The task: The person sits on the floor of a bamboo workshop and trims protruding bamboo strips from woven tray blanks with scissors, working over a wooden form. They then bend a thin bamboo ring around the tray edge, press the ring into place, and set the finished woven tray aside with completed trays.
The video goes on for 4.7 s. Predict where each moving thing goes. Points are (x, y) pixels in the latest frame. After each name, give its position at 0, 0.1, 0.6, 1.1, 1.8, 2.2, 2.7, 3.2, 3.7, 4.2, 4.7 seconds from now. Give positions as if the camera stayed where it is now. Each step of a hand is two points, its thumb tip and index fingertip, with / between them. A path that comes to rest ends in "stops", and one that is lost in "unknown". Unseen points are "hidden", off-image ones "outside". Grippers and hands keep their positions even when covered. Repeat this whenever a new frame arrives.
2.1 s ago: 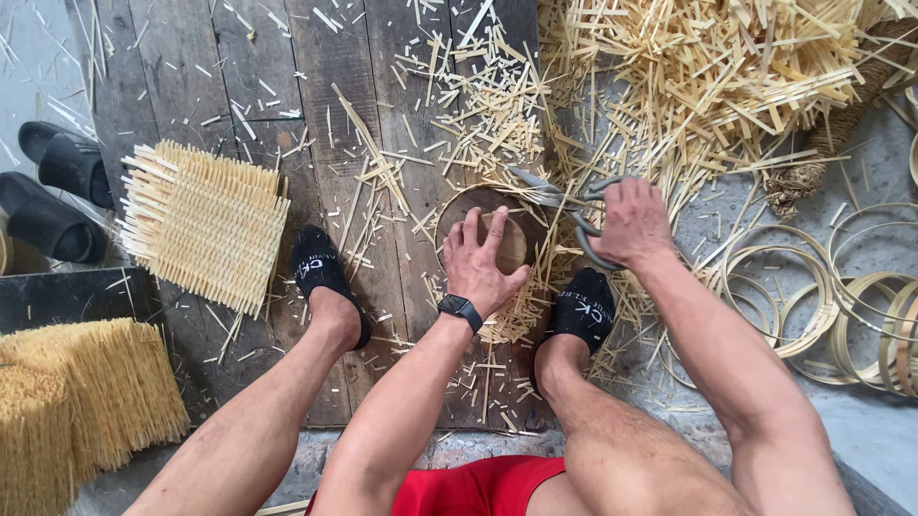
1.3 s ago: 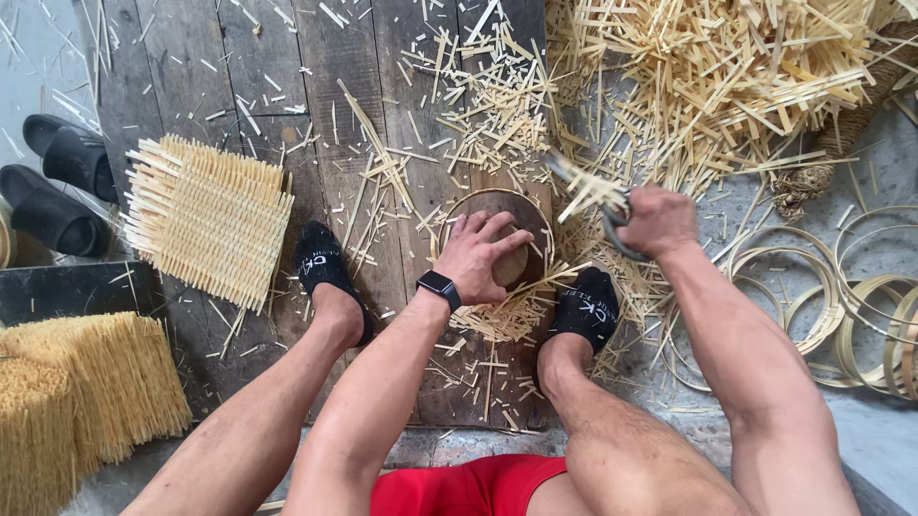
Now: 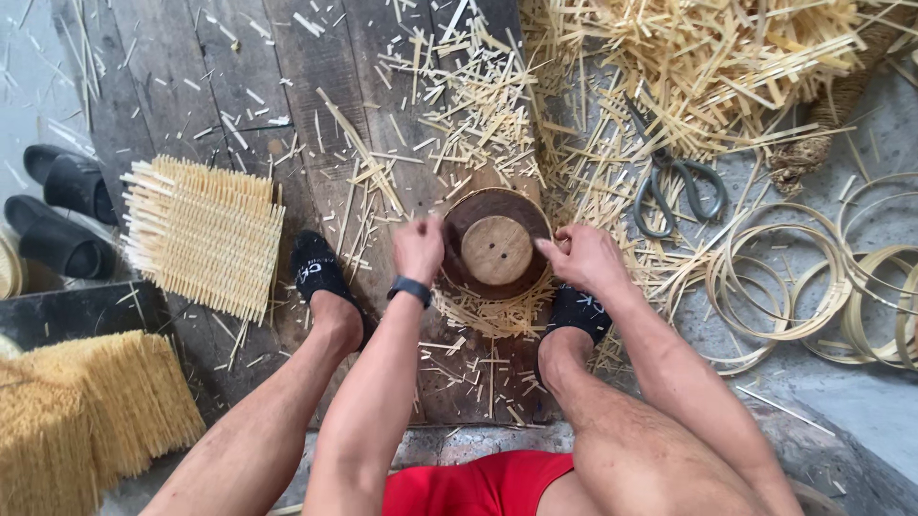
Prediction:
round dark wooden form: (496, 245) (496, 244) (494, 225) (486, 211) (550, 233) (608, 231) (682, 257) (772, 338) (903, 455) outside outside
round woven bamboo tray: (496, 248) (496, 245) (493, 229) (480, 216) (445, 215) (452, 186) outside stops
left hand: (441, 209)/(440, 215) (444, 233)/(440, 235) (457, 249)/(466, 250) (467, 247)/(466, 233) (392, 186)/(418, 207) (411, 207)/(414, 206) (340, 262)/(327, 218) (231, 373)/(222, 350) (377, 419)/(374, 405) (355, 387)/(353, 375) (373, 394)/(369, 388)
right hand: (545, 241)/(559, 244) (543, 244)/(555, 243) (544, 240)/(547, 239) (539, 219)/(538, 222) (580, 245)/(556, 219) (641, 246)/(616, 223) (702, 273)/(675, 241) (851, 411)/(813, 350) outside/(874, 391) outside/(872, 424) outside/(907, 412)

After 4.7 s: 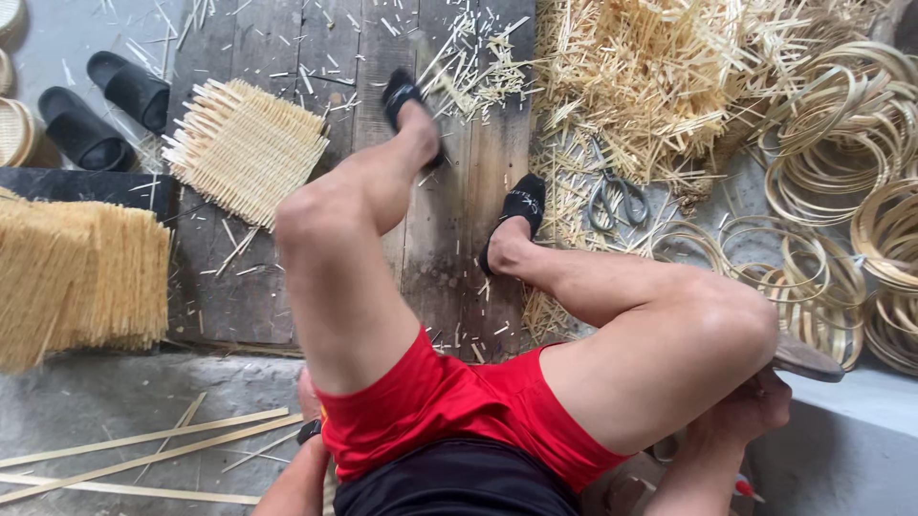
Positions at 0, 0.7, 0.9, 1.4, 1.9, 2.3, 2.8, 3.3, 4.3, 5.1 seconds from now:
round dark wooden form: (798, 358) (721, 277) (598, 203) (498, 201) (474, 196) hidden hidden hidden hidden hidden
square woven bamboo mat: (250, 151) (250, 151) (250, 151) (237, 132) outside (470, 186) (467, 193) (475, 191) stops
thin bamboo ring: hidden hidden hidden hidden hidden hidden hidden hidden (551, 175) (523, 147)
left hand: (350, 339)/(346, 336) (304, 289)/(301, 283) (297, 244)/(279, 229) (288, 202)/(278, 186) (145, 47)/(155, 37) (456, 257)/(472, 234) (421, 218)/(413, 215) (392, 211)/(369, 202) (490, 127)/(496, 148) (482, 112)/(488, 112)
right hand: (782, 382)/(751, 329) (701, 273)/(688, 245) (601, 215)/(589, 200) (532, 208)/(523, 208) (530, 205)/(521, 207) (509, 209)/(512, 207) (508, 211)/(511, 204) (629, 255)/(643, 249) (632, 155)/(613, 176) (586, 84)/(562, 109)

